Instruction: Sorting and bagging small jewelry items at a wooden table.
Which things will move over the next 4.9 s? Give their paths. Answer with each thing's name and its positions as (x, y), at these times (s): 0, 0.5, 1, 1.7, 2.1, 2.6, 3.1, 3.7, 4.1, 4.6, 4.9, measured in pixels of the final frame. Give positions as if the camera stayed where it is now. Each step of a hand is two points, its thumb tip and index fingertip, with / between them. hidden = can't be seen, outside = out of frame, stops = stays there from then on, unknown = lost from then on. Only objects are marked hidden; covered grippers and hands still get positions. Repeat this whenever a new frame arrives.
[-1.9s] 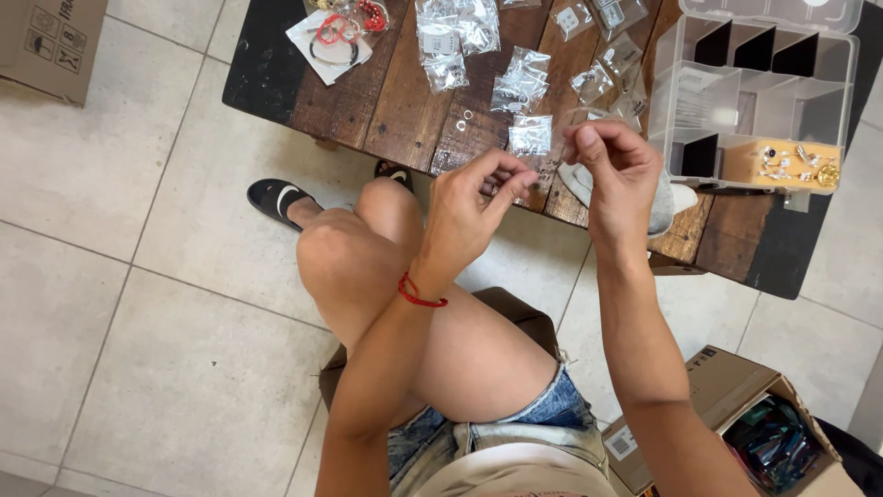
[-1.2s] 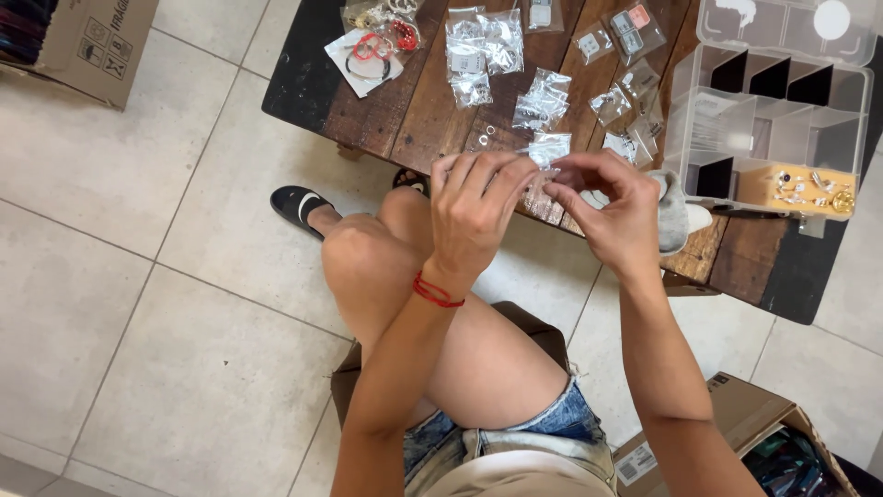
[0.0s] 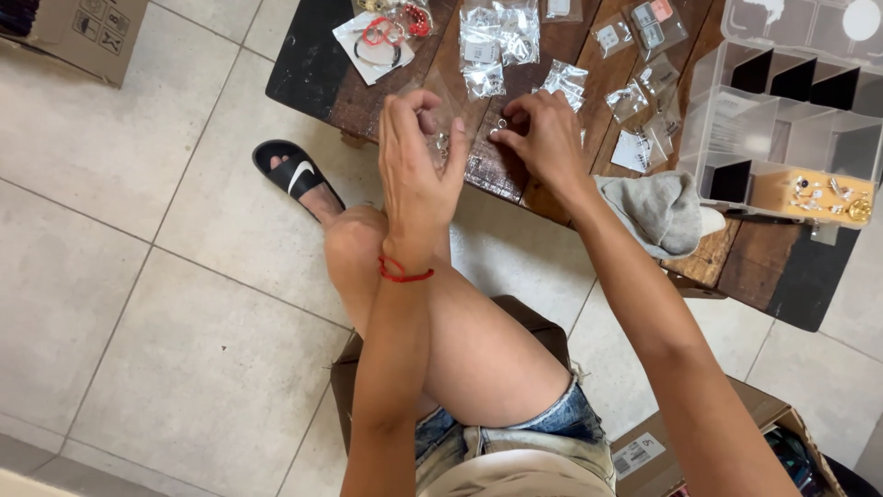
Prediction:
small clear zip bag: (440, 130) (441, 115) (444, 109) (451, 104) (456, 106) (454, 107) (481, 132) (493, 123) (496, 120) (519, 123) (513, 115)
small silver hoop: (502, 123) (502, 121) (503, 120) hidden hidden hidden hidden hidden hidden (547, 127) (516, 127)
small silver hoop: (494, 134) (494, 134) (494, 134) (494, 134) (494, 134) (494, 134) (512, 136) (534, 139) (548, 140) (531, 155) (496, 156)
left hand: (455, 121)/(437, 105) (460, 123)/(450, 113) (460, 115)/(452, 114) (469, 114)/(461, 112) (470, 113)/(461, 111) (471, 116)/(463, 112) (493, 129)/(490, 115) (500, 132)/(502, 117) (502, 130)/(501, 115) (510, 145)/(510, 103) (515, 150)/(512, 115)
right hand: (496, 137)/(509, 118) (499, 130)/(505, 113) (507, 122)/(505, 105) (512, 131)/(513, 120) (522, 132)/(519, 119) (554, 132)/(547, 121) (546, 144)/(549, 134) (557, 141)/(552, 132) (558, 138)/(558, 139) (551, 125)/(549, 114) (520, 124)/(523, 112)

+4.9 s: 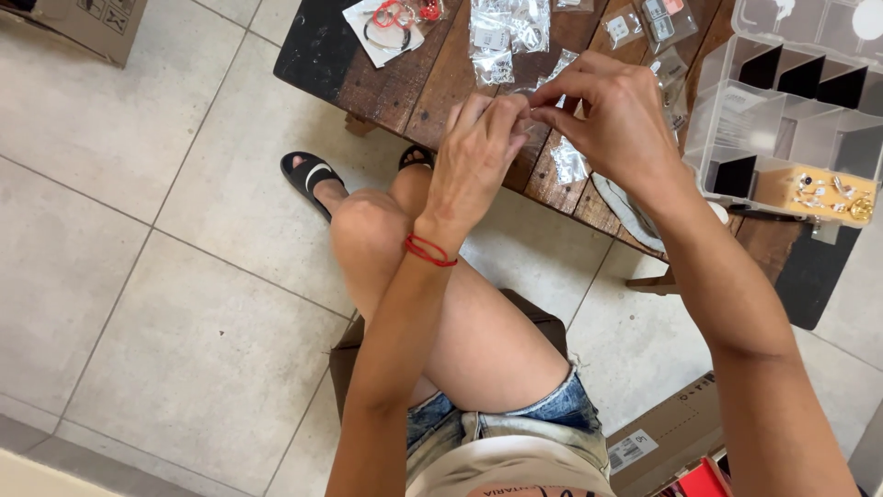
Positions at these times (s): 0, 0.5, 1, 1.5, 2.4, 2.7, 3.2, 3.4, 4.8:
small clear zip bag: (523, 105) (526, 110) (535, 132) (545, 110) (556, 144) (561, 160) (596, 72) (552, 66) (540, 70)
grey polishing cloth: (632, 215) (632, 215) (632, 215) (632, 215) (632, 215) (632, 215) (632, 215) (632, 215) (709, 184)
left hand: (523, 141)/(522, 105) (524, 122)/(521, 105) (522, 126)/(532, 119) (510, 117)/(515, 92) (544, 150)/(546, 136) (563, 163)/(550, 159) (512, 121)/(517, 118) (506, 110)/(513, 107) (559, 160)/(558, 156)
right hand: (530, 114)/(533, 101) (543, 143)/(558, 69) (571, 146)/(522, 106) (596, 120)/(575, 119) (564, 140)/(570, 135) (571, 173)/(578, 168) (615, 71)/(616, 66) (575, 60)/(573, 55) (645, 212)/(673, 189)

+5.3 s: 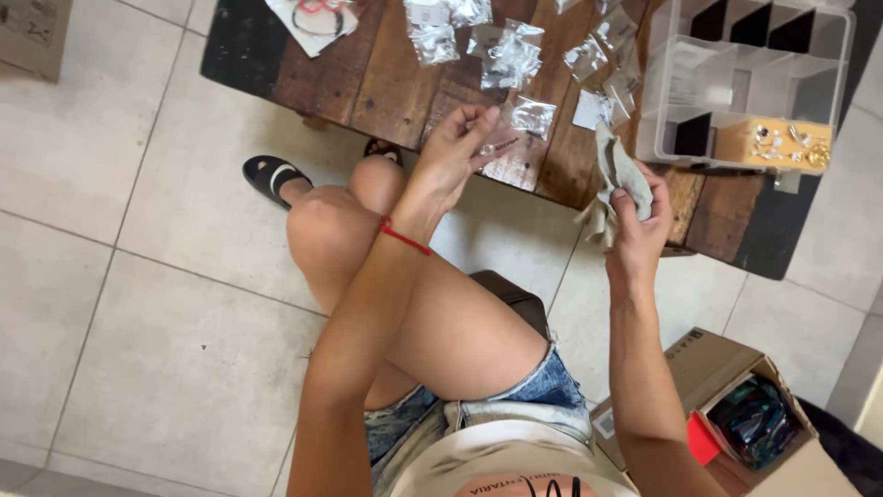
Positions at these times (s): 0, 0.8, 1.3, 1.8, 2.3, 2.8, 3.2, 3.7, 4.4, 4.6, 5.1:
grey polishing cloth: (617, 184) (453, 101) (526, 159) (422, 177) (659, 206) (626, 190) (517, 78) (502, 75) (477, 151) (506, 179) (579, 163)
small shiny plastic jewelry bag: (531, 116) (531, 116) (531, 116) (531, 116) (531, 116) (559, 116) (494, 99) (486, 88) (473, 70) (471, 43) (497, 34)
left hand: (494, 108)/(493, 111) (391, 86)/(464, 72) (411, 88)/(437, 93) (393, 97)/(424, 106) (515, 99)/(541, 72) (564, 114)/(570, 101) (489, 71)/(511, 62) (455, 61)/(501, 46) (452, 65)/(474, 63) (450, 44)/(460, 53) (507, 31)/(502, 11)
right hand: (617, 186)/(632, 176) (477, 123)/(459, 95) (530, 157)/(538, 137) (437, 199)/(420, 177) (674, 211)/(666, 193) (650, 189)/(648, 170) (519, 99)/(516, 74) (502, 103)/(503, 93) (477, 159)/(466, 137) (517, 194)/(508, 184) (592, 188)/(602, 153)

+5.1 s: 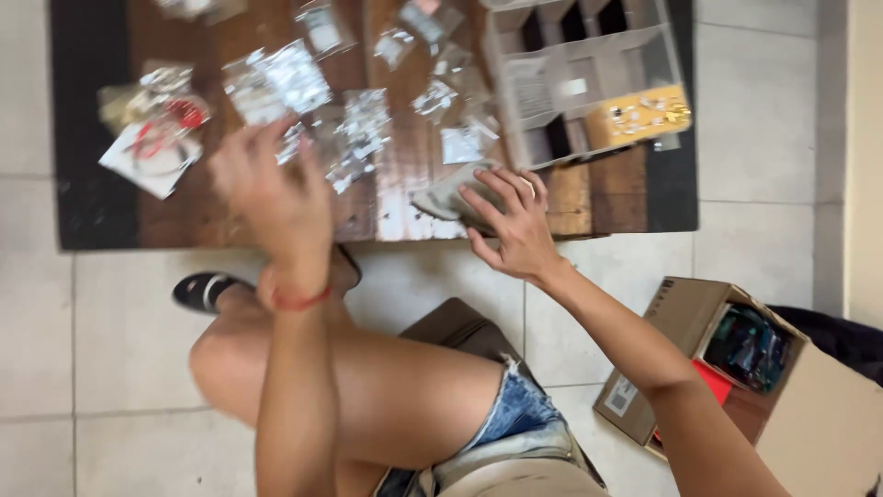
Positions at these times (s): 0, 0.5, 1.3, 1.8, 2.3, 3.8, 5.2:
grey polishing cloth: (462, 195) (479, 201) (479, 201) (479, 201) (479, 201) (379, 181) (434, 226)
gold ring with dark stone: (615, 115) (615, 115) (616, 115) (506, 185) (424, 210) hidden (399, 238)
left hand: (300, 137)/(291, 118) (331, 149)/(337, 146) (351, 154)/(358, 153) (420, 199)/(431, 175) (412, 221)/(402, 211) (337, 223)/(349, 201) (371, 244)/(394, 247)
right hand: (467, 226)/(462, 192) (719, 55)/(702, 49) (622, 119)/(618, 108) (513, 197)/(500, 175) (425, 222)/(425, 198) (350, 219)/(344, 168) (399, 259)/(403, 227)

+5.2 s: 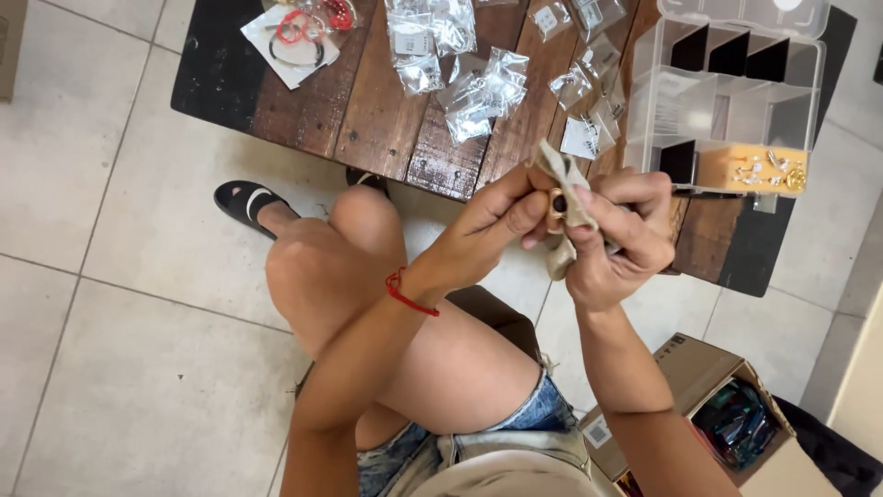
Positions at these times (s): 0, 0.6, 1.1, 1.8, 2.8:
grey polishing cloth: (568, 204) (661, 279) (627, 272) (620, 241) (633, 227)
gold ring with dark stone: (557, 203) (572, 265) (567, 260) (574, 249) (572, 249)
left hand: (542, 199)/(561, 210) (553, 253)/(549, 274) (556, 245)/(549, 263) (564, 241)/(567, 255) (574, 239)/(556, 240)
right hand: (569, 223)/(575, 192) (678, 262)/(697, 240) (573, 269)/(589, 250) (579, 260)/(582, 234) (588, 250)/(580, 225)

